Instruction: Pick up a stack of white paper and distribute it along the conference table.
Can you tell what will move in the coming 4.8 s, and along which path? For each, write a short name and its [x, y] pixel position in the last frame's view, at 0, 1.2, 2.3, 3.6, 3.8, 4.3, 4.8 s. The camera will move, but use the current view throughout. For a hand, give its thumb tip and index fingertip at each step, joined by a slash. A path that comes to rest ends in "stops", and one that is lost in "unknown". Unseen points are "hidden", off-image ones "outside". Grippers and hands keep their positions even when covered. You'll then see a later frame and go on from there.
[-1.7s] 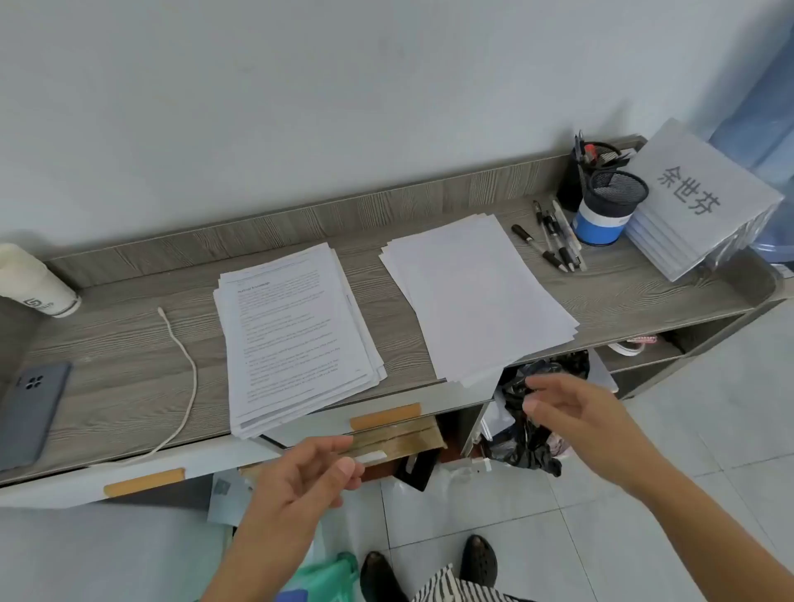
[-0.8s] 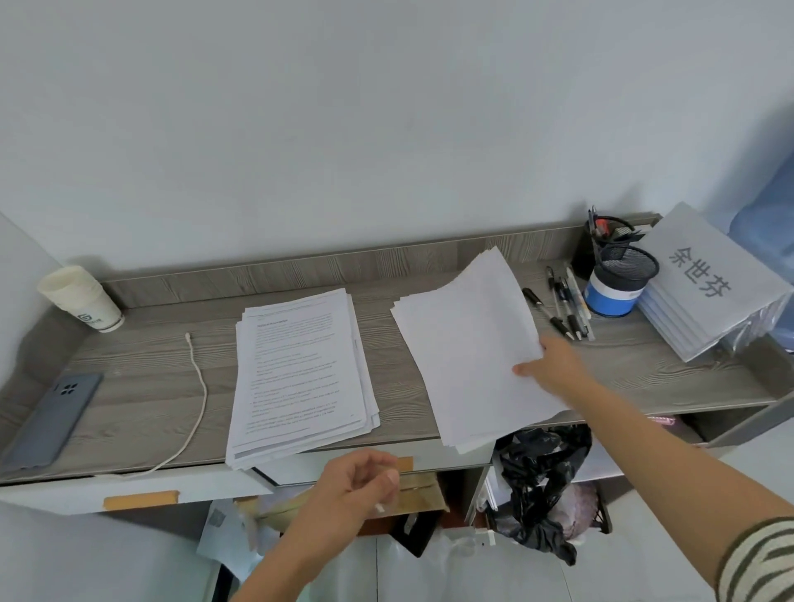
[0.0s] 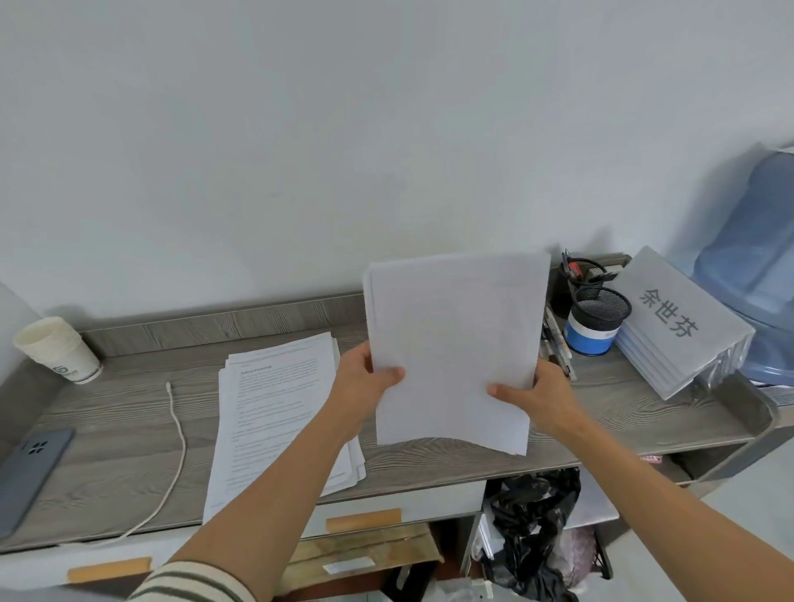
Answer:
stack of white paper: [454, 350] outside hidden hidden hidden hidden hidden
left hand: [402, 376]/[399, 351] outside unknown
right hand: [490, 389]/[493, 363] outside unknown

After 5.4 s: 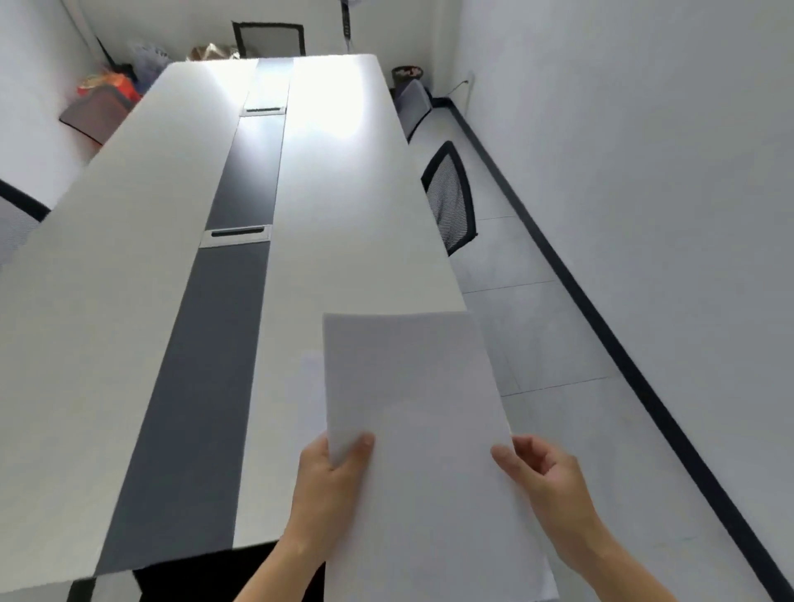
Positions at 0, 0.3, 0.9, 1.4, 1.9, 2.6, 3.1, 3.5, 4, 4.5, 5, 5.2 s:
stack of white paper: [424, 457] [619, 461] [744, 381] [683, 232] [611, 157] [461, 154] [427, 161] [428, 173] [420, 155] [443, 109] [463, 83] [470, 76]
white paper sheet: hidden hidden hidden [684, 253] [615, 177] [472, 152] [378, 159] [370, 196] stops
left hand: [371, 436]/[377, 438] [573, 443]/[574, 451] [686, 353]/[691, 369] [645, 215]/[649, 226] [592, 151]/[595, 158] [461, 149]/[461, 153] [427, 167]/[428, 168] [434, 174]/[428, 183] [421, 163]/[418, 162] [430, 112]/[430, 117] [462, 78]/[462, 84] [463, 72]/[466, 77]
right hand: [486, 448]/[489, 457] [700, 474]/[699, 510] outside [745, 237]/[735, 237] [649, 152]/[645, 153] [491, 122]/[490, 122] [392, 128]/[392, 130] [379, 167]/[379, 171] [384, 146]/[377, 147] [452, 99]/[457, 104] [501, 63]/[501, 71] [518, 64]/[517, 67]

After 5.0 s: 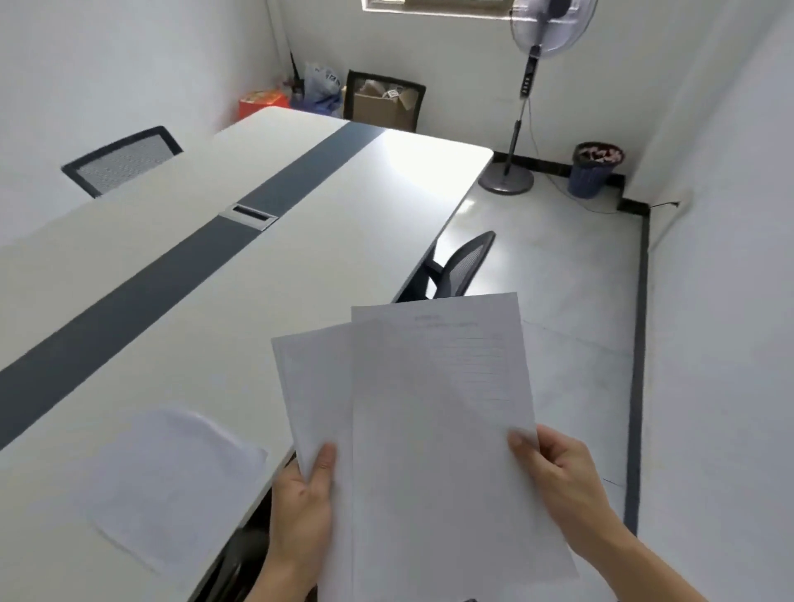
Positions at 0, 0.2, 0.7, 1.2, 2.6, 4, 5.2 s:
stack of white paper: [335, 453] [422, 401] [482, 275] [469, 221] [411, 209] [530, 108] [454, 64]
white paper sheet: [453, 447] [561, 410] [608, 293] [570, 216] [393, 212] stops
white paper sheet: hidden hidden hidden hidden hidden [579, 97] [474, 44]
left hand: [334, 444]/[346, 446] [398, 391]/[409, 399] [448, 257]/[450, 267] [442, 215]/[444, 225] [393, 216]/[391, 219] [519, 104]/[523, 109] [450, 63]/[449, 66]
right hand: [507, 434]/[500, 456] [616, 412]/[603, 427] [649, 289]/[641, 305] [600, 207]/[602, 207] [438, 184]/[437, 189] [598, 93]/[608, 98] [477, 45]/[486, 42]

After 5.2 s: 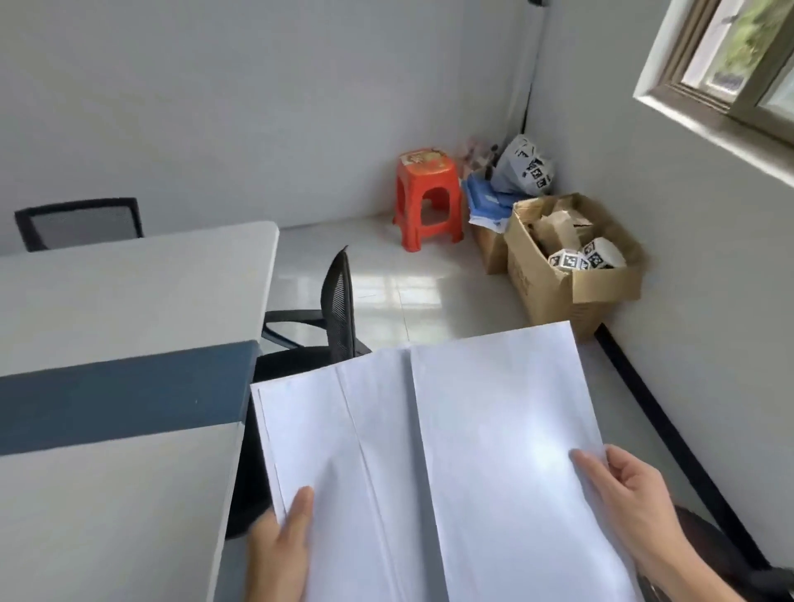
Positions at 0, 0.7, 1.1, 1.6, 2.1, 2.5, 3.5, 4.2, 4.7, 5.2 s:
stack of white paper: [354, 484] [296, 341] [268, 367] [222, 394] [210, 386] [230, 317] [322, 171] [242, 134] [206, 126] [131, 148]
white paper sheet: [519, 469] [384, 278] [306, 286] [212, 296] [218, 315] [198, 325] stops
creased white paper sheet: hidden hidden hidden hidden hidden hidden [362, 137] [287, 99] [232, 88] [142, 105]
left hand: [309, 490]/[317, 487] [266, 363]/[268, 359] [247, 408]/[254, 395] [192, 443]/[207, 436] [191, 429]/[204, 413] [195, 347]/[210, 347] [305, 177]/[311, 174] [222, 138]/[227, 135] [191, 128]/[191, 129] [130, 155]/[137, 150]
right hand: [574, 456]/[610, 487] [402, 245]/[416, 258] [302, 242]/[315, 252] [231, 265]/[238, 270] [241, 295]/[242, 293] [241, 266]/[245, 273] [378, 147]/[381, 151] [305, 109]/[309, 113] [245, 96]/[248, 100] [158, 114]/[164, 116]

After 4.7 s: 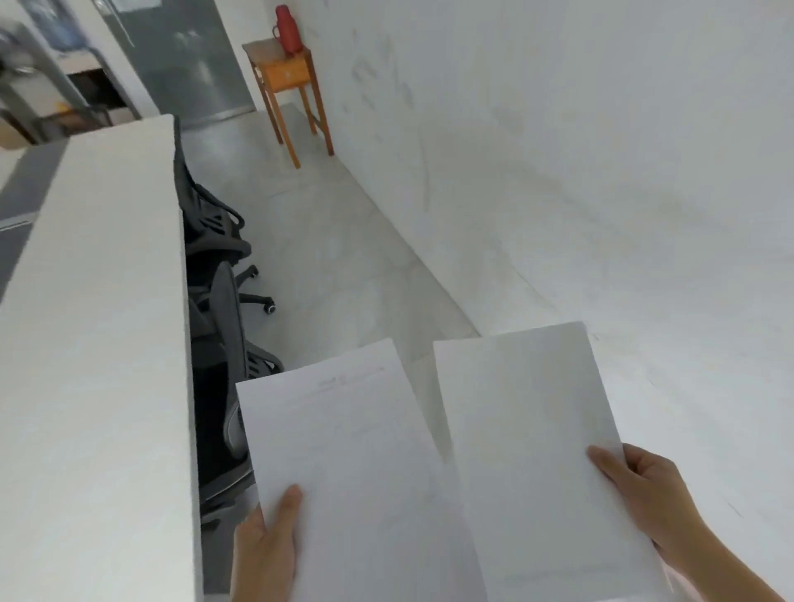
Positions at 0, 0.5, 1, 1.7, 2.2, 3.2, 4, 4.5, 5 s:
stack of white paper: [360, 482] [248, 315] [168, 253] [114, 291] [73, 318] [196, 111] [215, 70] [183, 68] [136, 98]
creased white paper sheet: [540, 465] [385, 302] [283, 242] [128, 285] [129, 329] [121, 341] stops
left hand: [298, 485]/[300, 483] [232, 380]/[242, 384] [153, 324]/[174, 327] [134, 381]/[152, 377] [111, 413]/[129, 401] [197, 171]/[209, 171] [192, 111]/[200, 117] [162, 120]/[169, 119] [166, 116]/[166, 114]
right hand: [590, 452]/[584, 469] [415, 290]/[415, 303] [302, 226]/[306, 232] [145, 252]/[159, 259] [152, 301]/[158, 304] [234, 154]/[234, 159] [251, 92]/[249, 96] [208, 84]/[213, 91] [146, 111]/[154, 115]

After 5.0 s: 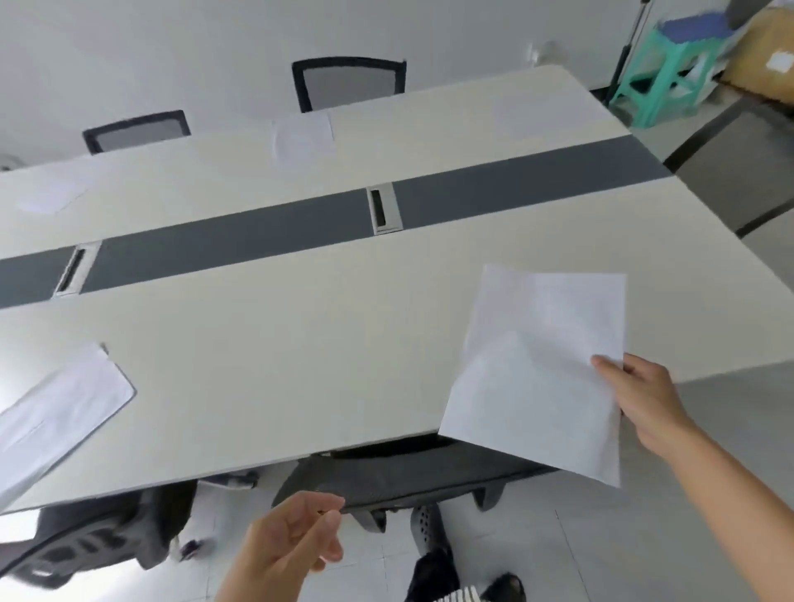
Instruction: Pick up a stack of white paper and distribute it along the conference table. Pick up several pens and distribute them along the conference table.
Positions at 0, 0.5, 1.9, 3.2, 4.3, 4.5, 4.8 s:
stack of white paper: [543, 366] [469, 341] [719, 363] hidden hidden hidden hidden
left hand: [333, 517]/[345, 514] [266, 444]/[279, 440] outside outside outside outside outside
right hand: [592, 362]/[593, 380] [516, 354]/[517, 355] outside outside outside outside outside

